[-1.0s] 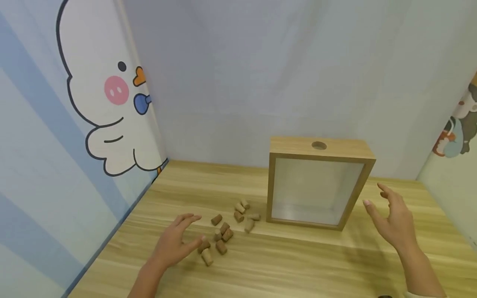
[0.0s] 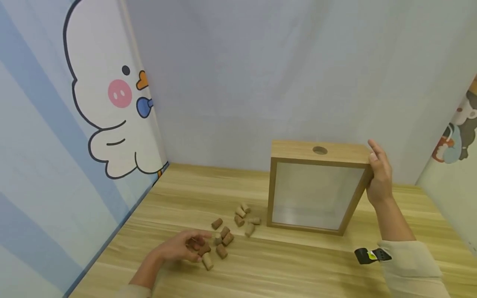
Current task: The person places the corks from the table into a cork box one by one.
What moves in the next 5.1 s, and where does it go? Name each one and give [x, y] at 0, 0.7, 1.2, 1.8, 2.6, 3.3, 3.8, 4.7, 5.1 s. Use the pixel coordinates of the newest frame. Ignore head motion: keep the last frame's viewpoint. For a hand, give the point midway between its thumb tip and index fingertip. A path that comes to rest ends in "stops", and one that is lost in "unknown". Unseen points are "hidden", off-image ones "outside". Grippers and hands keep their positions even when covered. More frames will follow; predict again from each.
dark brown cork: [204, 249] [203, 249] [200, 233] [220, 217] [249, 186] [268, 164] [294, 146] [321, 140] [329, 208]
left hand: [206, 242] [203, 244] [199, 233] [221, 215] [248, 185] [267, 164] [293, 148] [315, 143] [318, 141]

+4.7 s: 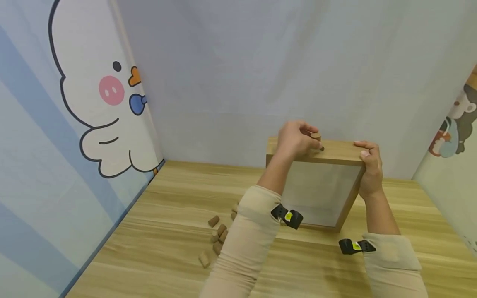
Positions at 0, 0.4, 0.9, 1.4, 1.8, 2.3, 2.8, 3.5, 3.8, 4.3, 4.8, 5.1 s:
dark brown cork: [316, 139] [322, 211] stops
light tan cork: [204, 259] [204, 259] [204, 259] [204, 259] [204, 259] [204, 259] [204, 259] [204, 259] [206, 260] [206, 259] [223, 235] [232, 218]
left hand: [311, 140] [314, 138] [301, 168] [281, 195] [258, 217] [233, 232] [213, 241] [206, 249] [205, 252] [204, 251] [222, 228] [230, 211]

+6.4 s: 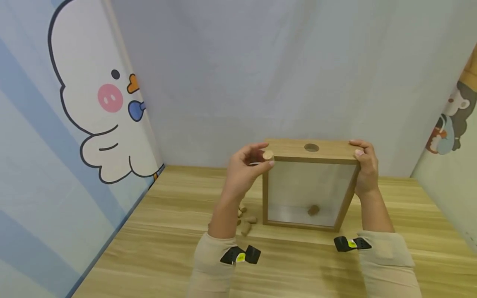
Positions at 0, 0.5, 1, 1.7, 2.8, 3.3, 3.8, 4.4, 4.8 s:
light tan cork: [268, 157] [303, 141] [312, 139] [324, 213] stops
left hand: [267, 154] [301, 140] [307, 140] [299, 144] [263, 199] [248, 222] [232, 236] [220, 234] [213, 236]

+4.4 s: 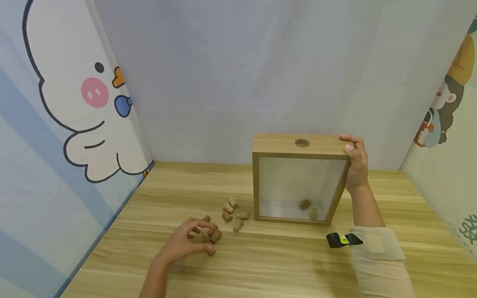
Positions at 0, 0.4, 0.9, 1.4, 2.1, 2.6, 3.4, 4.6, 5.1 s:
light tan cork: [205, 237] [205, 237] [204, 238] [203, 232] [221, 214] [235, 197] [254, 166] [296, 139] [305, 134]
left hand: [212, 231] [205, 233] [204, 232] [203, 227] [221, 210] [234, 193] [251, 166] [290, 141] [299, 134]

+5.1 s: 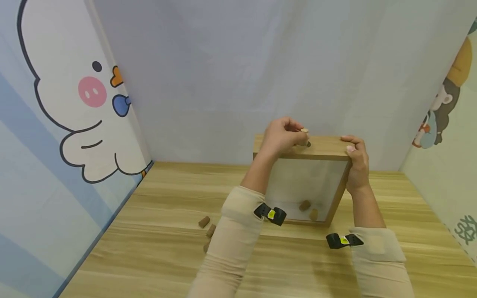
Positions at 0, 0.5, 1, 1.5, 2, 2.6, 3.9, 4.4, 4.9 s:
light tan cork: [304, 134] [271, 209] stops
brown cork: [206, 248] [206, 248] [206, 248] [206, 248] [206, 248] [206, 248] [217, 238] [231, 217] [240, 200]
left hand: [299, 135] [298, 132] [292, 167] [256, 198] [220, 224] [208, 238] [212, 234] [224, 214] [235, 194]

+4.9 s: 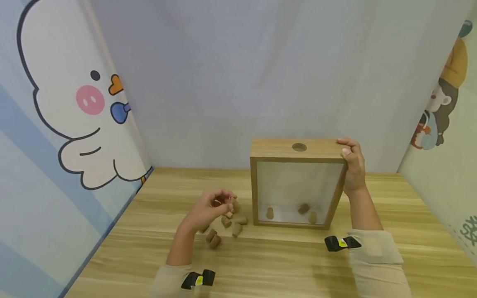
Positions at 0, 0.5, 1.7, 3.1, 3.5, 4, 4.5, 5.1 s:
brown cork: [234, 204] [240, 182] [287, 144] [273, 213] stops
left hand: [232, 199] [242, 181] [284, 139] [294, 145] [284, 170] [267, 195] [239, 206] [207, 220]

